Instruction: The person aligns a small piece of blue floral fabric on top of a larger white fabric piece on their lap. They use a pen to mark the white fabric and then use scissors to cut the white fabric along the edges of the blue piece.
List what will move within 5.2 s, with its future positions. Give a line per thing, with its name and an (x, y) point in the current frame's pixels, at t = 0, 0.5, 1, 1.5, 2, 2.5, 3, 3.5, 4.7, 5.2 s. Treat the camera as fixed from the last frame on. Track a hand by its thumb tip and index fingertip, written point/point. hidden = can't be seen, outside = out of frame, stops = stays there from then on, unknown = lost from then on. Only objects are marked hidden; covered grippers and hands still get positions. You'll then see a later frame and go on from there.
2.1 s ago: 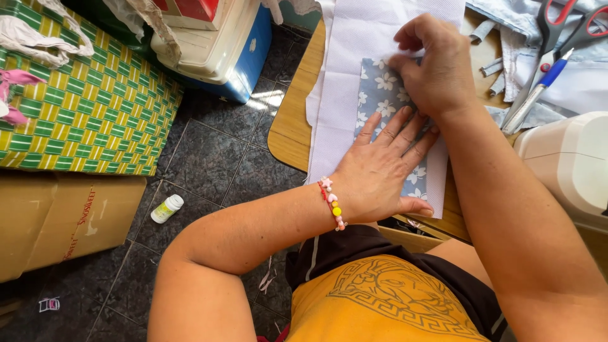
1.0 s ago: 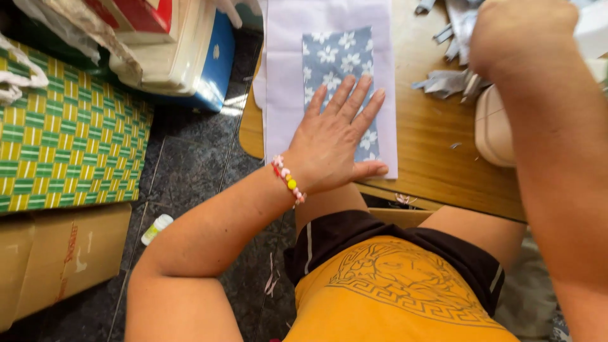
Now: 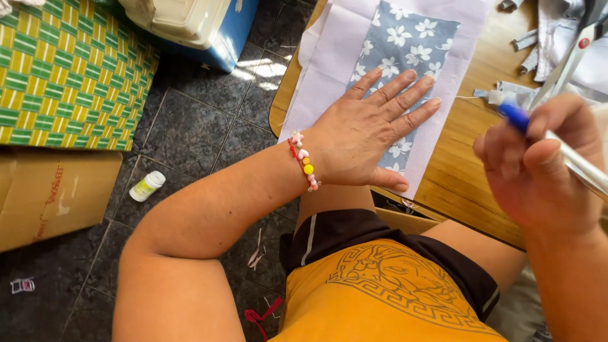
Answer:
blue floral fabric piece: (397, 85) (403, 87) (403, 86) (405, 84) (405, 84) (401, 86) (380, 89) (381, 86) (383, 84) (378, 86)
large white fabric piece: (385, 57) (392, 64) (392, 65) (393, 61) (394, 59) (394, 55) (378, 36) (380, 29) (381, 29) (373, 40)
blue and silver pen: (559, 150) (502, 160) (488, 165) (488, 158) (495, 139) (519, 120) (509, 74) (453, 74) stops
black and red scissors: (581, 46) (581, 46) (581, 46) (581, 46) (581, 46) (581, 46) (581, 46) (566, 44) hidden hidden
left hand: (406, 190)/(436, 105) (404, 190)/(440, 102) (405, 190)/(439, 100) (404, 190)/(439, 101) (406, 190)/(440, 100) (405, 194)/(441, 100) (404, 185)/(430, 90) (415, 179)/(428, 82) (417, 177)/(426, 84) (421, 172)/(421, 84)
right hand: (542, 149)/(538, 138) (438, 172)/(428, 169) (426, 176)/(423, 169) (428, 166)/(423, 160) (434, 149)/(431, 142) (449, 127)/(447, 124) (476, 93)/(517, 119) (582, 24)/outside unknown

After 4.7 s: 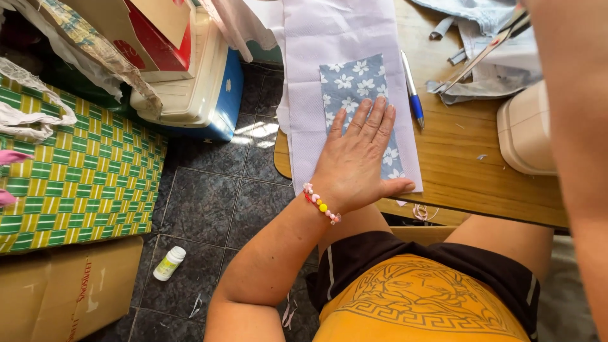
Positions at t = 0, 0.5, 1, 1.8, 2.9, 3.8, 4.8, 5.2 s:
large white fabric piece: (347, 81) (342, 90) (338, 100) (343, 114) stops
black and red scissors: hidden hidden (505, 175) (451, 257) (415, 228) (418, 227) (414, 214) (414, 213)
left hand: (412, 186)/(393, 110) (414, 180)/(390, 111) (407, 169)/(382, 111) (401, 172)/(385, 112) (404, 174)/(382, 111) stops

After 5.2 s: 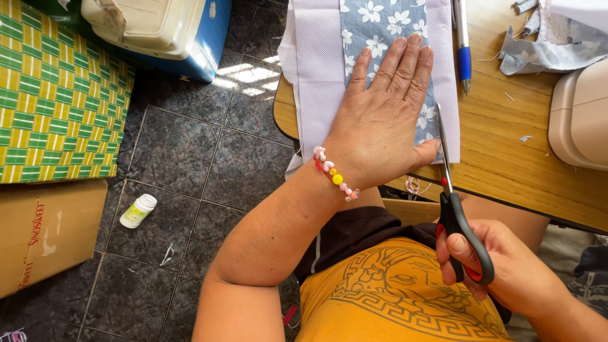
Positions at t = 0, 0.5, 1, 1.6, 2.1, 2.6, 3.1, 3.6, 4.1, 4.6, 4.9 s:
blue floral fabric piece: (388, 74) (388, 73) (388, 75) (394, 102) (393, 104) (394, 104) (394, 104) (395, 104) (396, 107) (396, 111) (399, 132)
large white fabric piece: (373, 50) (373, 47) (373, 46) (380, 61) (380, 61) (382, 62) (381, 62) (382, 60) (384, 64) (383, 64) (385, 79)
black and red scissors: (447, 188) (445, 175) (447, 173) (446, 193) (446, 193) (447, 183) (446, 183) (447, 184) (447, 177) (445, 180) (449, 198)
left hand: (435, 144)/(429, 53) (436, 143)/(429, 52) (434, 145)/(430, 55) (434, 176)/(436, 87) (432, 180)/(436, 90) (435, 182)/(437, 92) (436, 180)/(437, 91) (433, 181)/(437, 92) (429, 184)/(438, 97) (427, 190)/(439, 101) (429, 208)/(441, 121)
right hand: (449, 236)/(443, 261) (449, 222)/(438, 251) (456, 221)/(440, 246) (448, 241)/(439, 266) (449, 241)/(441, 268) (444, 230)/(443, 263) (446, 231)/(440, 261) (443, 230)/(441, 262) (444, 219)/(433, 252) (444, 223)/(432, 254) (447, 242)/(432, 265)

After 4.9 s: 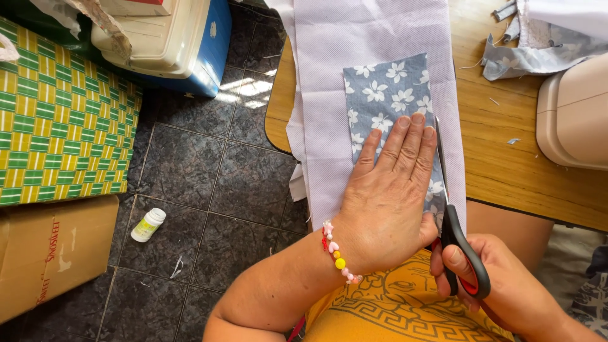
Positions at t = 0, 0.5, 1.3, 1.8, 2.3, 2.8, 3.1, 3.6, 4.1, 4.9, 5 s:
large white fabric piece: (375, 93) (374, 92) (373, 93) (372, 92) (370, 84) (367, 78) (366, 74) stops
black and red scissors: (447, 204) (447, 203) (540, 253) (469, 217) (451, 195) (443, 193) (441, 190) (440, 193) (440, 184) (440, 171) (441, 169)
left hand: (427, 215)/(432, 131) (426, 217)/(432, 133) (430, 204)/(430, 131) (424, 207)/(430, 132) (421, 207)/(431, 131) (420, 214)/(430, 127) (418, 215)/(430, 127) (418, 212)/(429, 129) (418, 212)/(429, 131) (418, 207)/(428, 131) (420, 202)/(428, 131)
right hand: (447, 248)/(435, 272) (443, 247)/(446, 281) (544, 341)/(518, 312) (511, 278)/(479, 291) (465, 251)/(454, 263) (436, 249)/(438, 266) (436, 247)/(436, 260) (442, 249)/(440, 263) (439, 236)/(442, 254) (440, 224)/(442, 243) (441, 221)/(434, 237)

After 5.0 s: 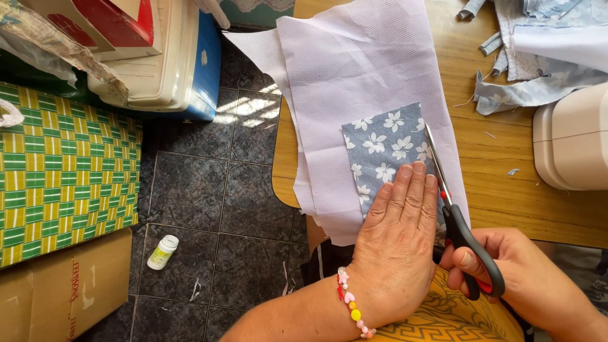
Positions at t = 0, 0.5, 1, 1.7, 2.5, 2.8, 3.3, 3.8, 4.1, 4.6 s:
blue floral fabric piece: (394, 182) (394, 183) (394, 183) (393, 183) (393, 183) (393, 183) (394, 183) (395, 183) (398, 180) (375, 167)
large white fabric piece: (367, 122) (366, 121) (367, 120) (368, 121) (367, 121) (367, 119) (368, 120) (371, 120) (378, 117) (368, 119)
black and red scissors: (447, 200) (445, 192) (444, 184) (444, 173) (441, 168) (442, 168) (443, 165) (448, 163) (533, 187) (492, 110)
left hand: (431, 242)/(432, 177) (429, 244)/(431, 179) (431, 238)/(432, 179) (428, 236)/(430, 180) (426, 239)/(430, 180) (425, 239)/(431, 180) (427, 238)/(432, 181) (424, 241)/(434, 182) (418, 253)/(435, 184) (398, 276)/(411, 167)
right hand: (454, 255)/(448, 267) (451, 244)/(451, 264) (453, 232)/(445, 252) (458, 220)/(442, 239) (450, 212)/(441, 236) (450, 212)/(444, 237) (453, 210)/(441, 233) (466, 212)/(450, 235) (533, 244)/(511, 243) (485, 157)/(522, 178)

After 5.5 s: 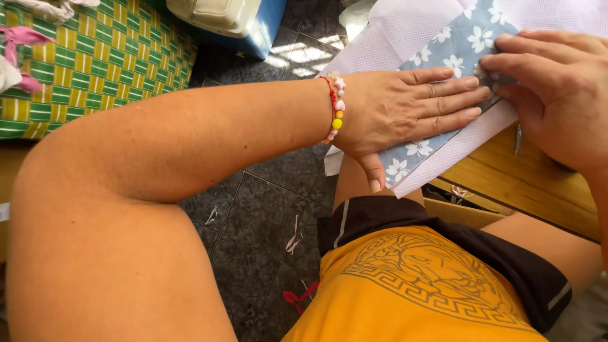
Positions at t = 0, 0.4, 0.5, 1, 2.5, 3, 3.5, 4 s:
blue floral fabric piece: (439, 90) (440, 87) (440, 87) (438, 88) (430, 74) (423, 78) (417, 70) (416, 60)
large white fabric piece: (456, 52) (460, 46) (463, 42) (498, 20) (516, 9) (505, 31) (506, 29) (505, 10)
left hand: (381, 206)/(479, 113) (379, 202)/(476, 112) (377, 204)/(476, 111) (380, 202)/(479, 107) (467, 70)/(509, 12) (475, 87)/(507, 23) (459, 89)/(505, 25) (458, 86)/(509, 22)
right hand: (503, 76)/(490, 57) (512, 85)/(490, 58) (515, 83)/(491, 58) (523, 84)/(492, 56) (505, 97)/(484, 64) (600, 177)/outside (596, 117)/(595, 87) outside

